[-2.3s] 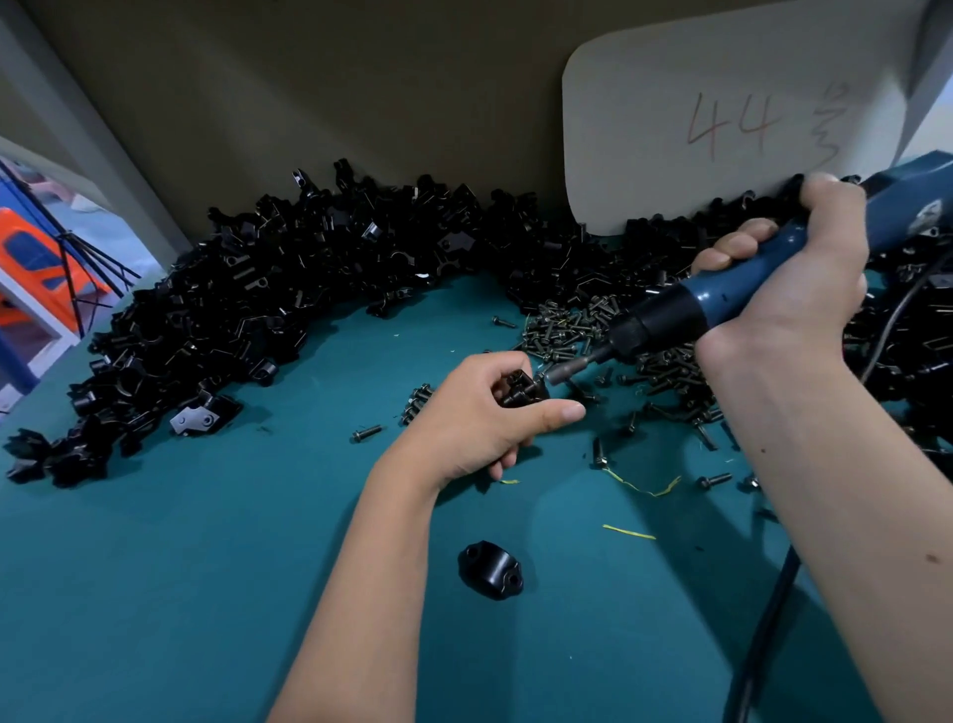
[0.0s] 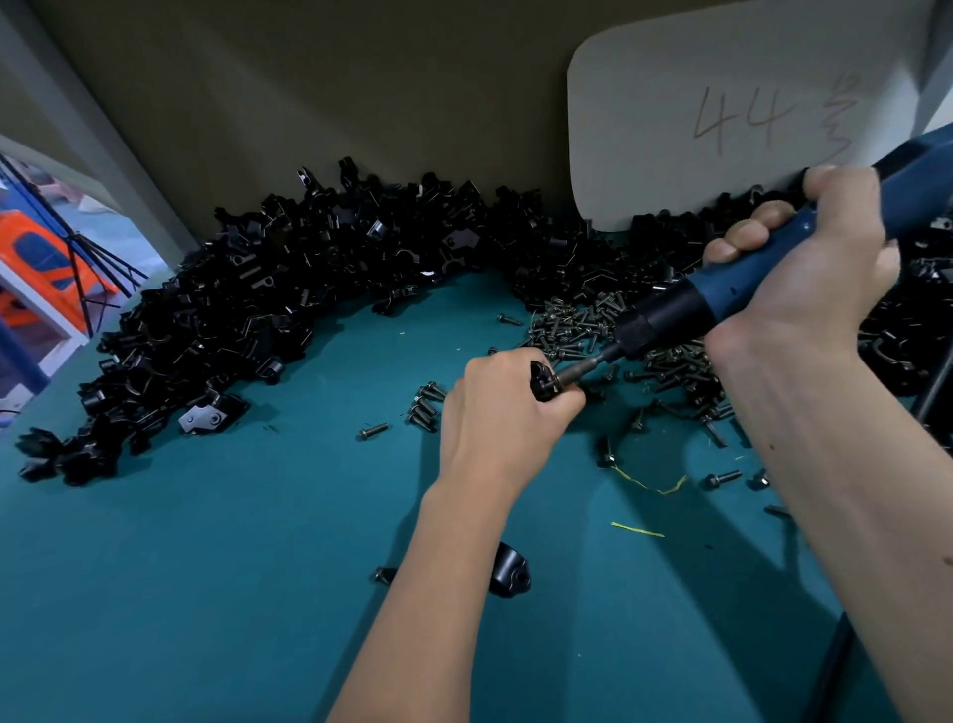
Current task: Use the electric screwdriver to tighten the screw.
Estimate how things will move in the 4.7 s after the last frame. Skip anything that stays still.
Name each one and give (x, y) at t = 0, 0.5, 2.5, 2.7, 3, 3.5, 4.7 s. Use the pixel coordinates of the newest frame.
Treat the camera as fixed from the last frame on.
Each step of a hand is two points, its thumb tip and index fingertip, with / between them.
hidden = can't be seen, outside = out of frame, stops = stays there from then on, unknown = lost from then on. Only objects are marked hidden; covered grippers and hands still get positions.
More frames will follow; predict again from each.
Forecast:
blue electric screwdriver: hidden hidden hidden hidden (659, 305) (626, 302) (755, 275)
black ring clamp with screws: hidden hidden hidden hidden (492, 343) (482, 338) (525, 369)

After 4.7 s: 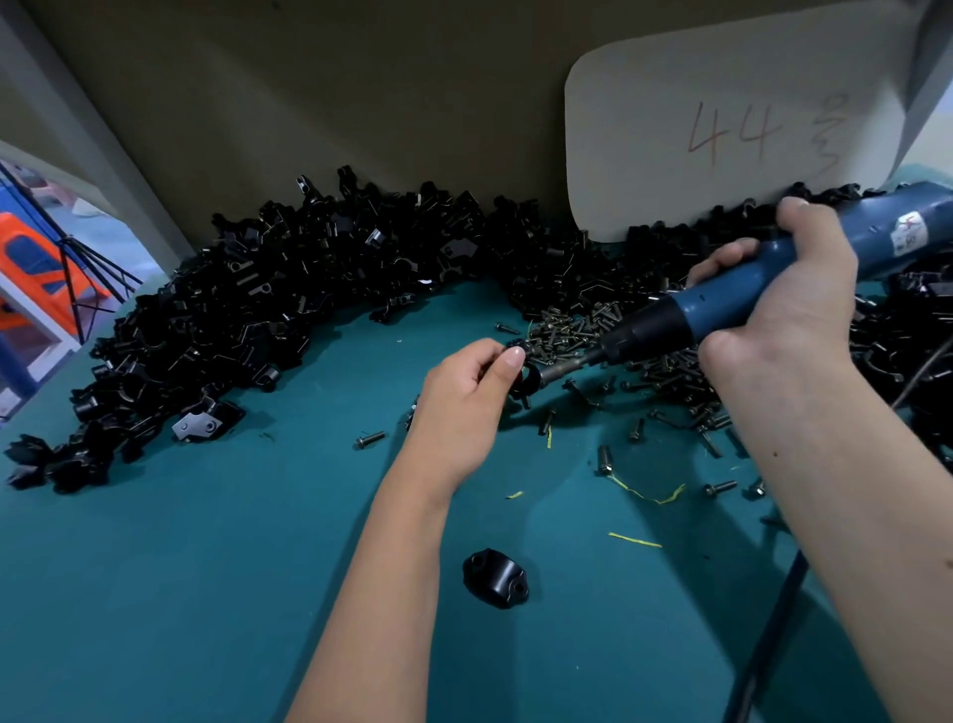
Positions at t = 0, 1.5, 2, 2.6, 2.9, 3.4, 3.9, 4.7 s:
blue electric screwdriver: (749, 288) (739, 313) (735, 314) (750, 298) (759, 301) (706, 299) (665, 304) (633, 304)
black ring clamp with screws: (523, 379) (507, 378) (516, 385) (516, 376) (526, 383) (482, 365) (473, 353) (459, 350)
left hand: (518, 345)/(506, 389) (538, 384)/(492, 381) (565, 395)/(538, 389) (561, 389)/(537, 357) (524, 347)/(518, 377) (469, 346)/(488, 358) (455, 332)/(465, 341) (437, 333)/(460, 338)
right hand: (758, 204)/(765, 234) (744, 254)/(758, 277) (739, 253)/(755, 279) (773, 212)/(766, 246) (785, 218)/(774, 254) (806, 241)/(709, 248) (755, 237)/(661, 254) (714, 234)/(639, 249)

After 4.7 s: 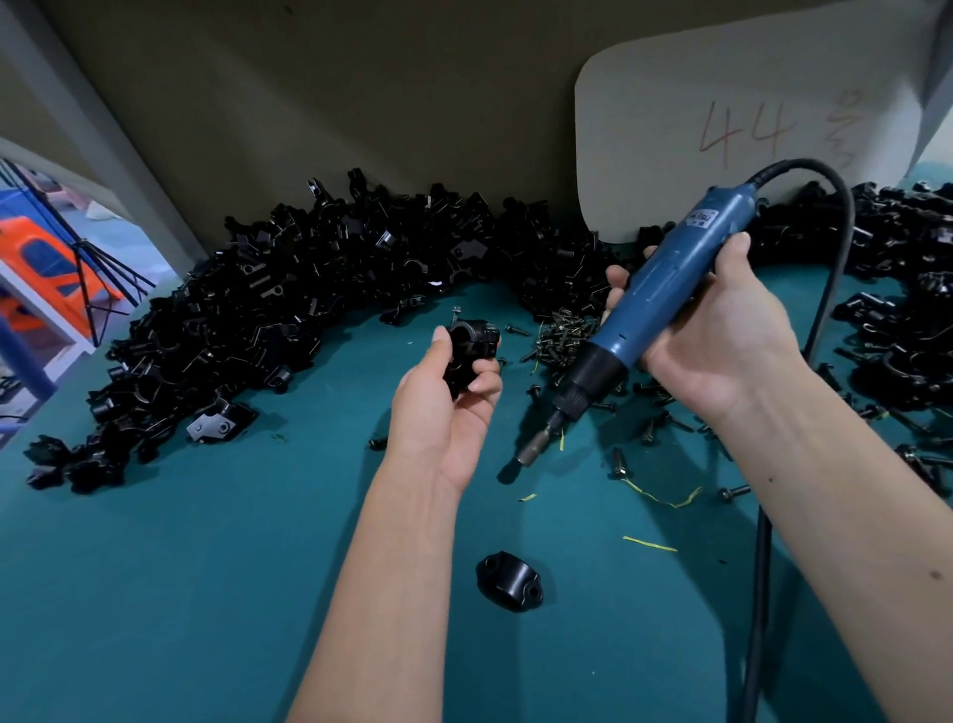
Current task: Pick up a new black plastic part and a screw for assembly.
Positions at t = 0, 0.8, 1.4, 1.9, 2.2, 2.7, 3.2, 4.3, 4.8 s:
blue electric screwdriver: (648, 306) (632, 340) (633, 359) (646, 384) stops
black ring clamp with screws: (471, 352) (498, 351) (537, 346) (540, 343) (539, 346) (535, 341) (543, 343) (527, 351) (519, 342)
left hand: (449, 335)/(472, 340) (478, 333)/(496, 350) (528, 361)/(518, 336) (544, 368)/(532, 332) (550, 386)/(533, 345) (546, 378)/(527, 346) (546, 388)/(518, 345) (526, 355)/(524, 337) (544, 354)/(514, 325)
right hand: (729, 234)/(652, 250) (595, 308)/(639, 332) (590, 310)/(690, 352) (549, 355)/(535, 305) (541, 355)/(535, 325) (529, 345)/(533, 323) (520, 355)/(527, 341) (537, 327)/(547, 343) (556, 316)/(568, 350)

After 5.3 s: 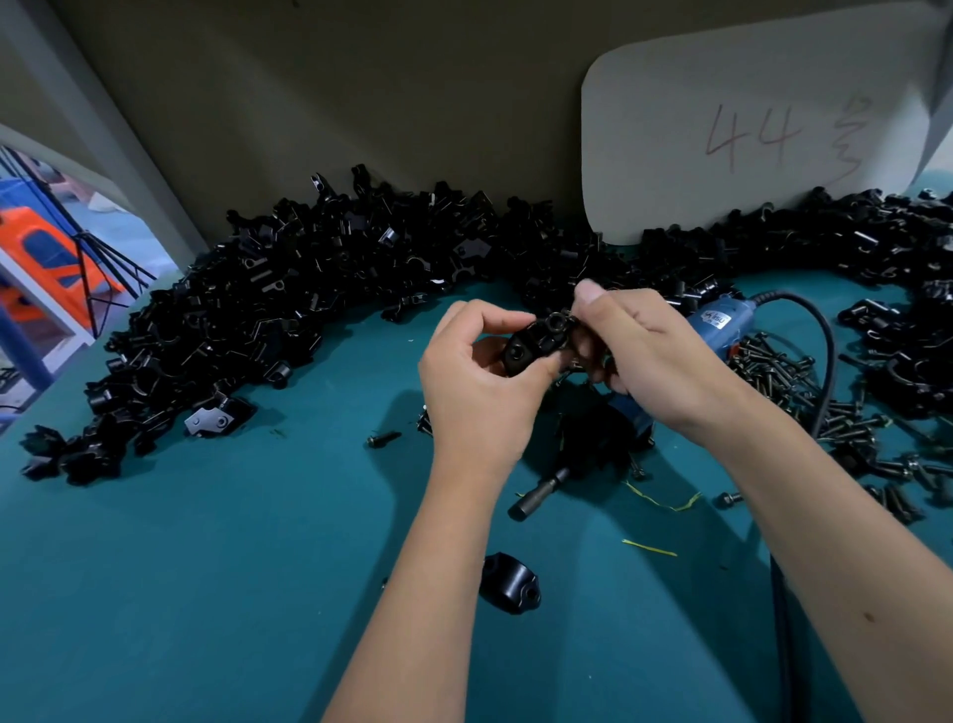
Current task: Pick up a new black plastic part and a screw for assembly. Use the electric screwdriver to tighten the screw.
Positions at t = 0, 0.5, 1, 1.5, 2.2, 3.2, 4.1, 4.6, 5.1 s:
blue electric screwdriver: (646, 391) (646, 391) (646, 391) (646, 391) (646, 391) (642, 382) (698, 278) (754, 267) hidden
black ring clamp with screws: (538, 340) (527, 348) (538, 340) (540, 334) (542, 359) (491, 365) (491, 361) (511, 362) hidden
left hand: (568, 348)/(532, 316) (533, 356)/(519, 326) (553, 352)/(529, 312) (565, 340)/(541, 307) (553, 349)/(531, 347) (475, 336)/(517, 346) (490, 326)/(517, 357) (529, 327)/(511, 364) unknown
right hand: (573, 284)/(595, 352) (553, 323)/(578, 360) (568, 300)/(587, 344) (569, 291)/(597, 343) (549, 317)/(562, 340) (594, 351)/(633, 296) (712, 203)/(678, 245) (745, 169)/(741, 212) unknown

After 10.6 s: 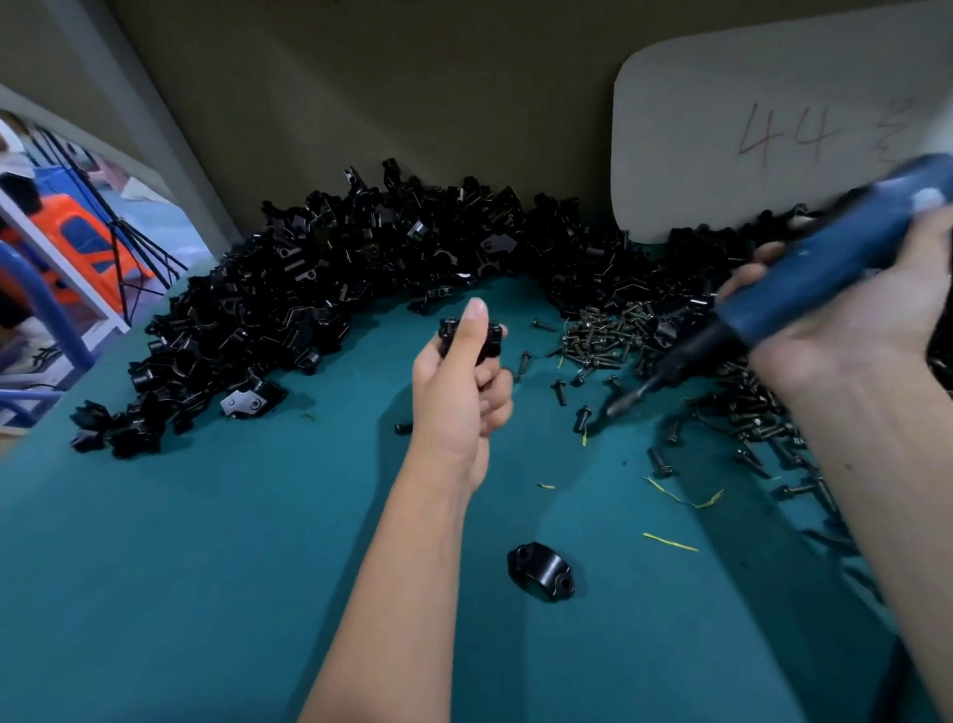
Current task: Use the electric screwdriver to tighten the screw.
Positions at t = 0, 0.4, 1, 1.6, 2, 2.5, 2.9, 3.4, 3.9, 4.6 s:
blue electric screwdriver: hidden (665, 308) (762, 297) (746, 306) (752, 304) (756, 302) (790, 288) (776, 308) (771, 320) (775, 323)
black ring clamp with screws: (471, 338) (455, 347) (509, 383) (532, 400) (535, 402) (537, 401) (526, 379) stops
left hand: (480, 302)/(491, 334) (462, 313)/(475, 340) (522, 340)/(509, 389) (562, 370)/(525, 410) (567, 371)/(525, 410) (567, 370)/(530, 411) (576, 387)/(524, 396) (583, 395)/(519, 390) (576, 387)/(515, 387) (574, 388)/(519, 386)

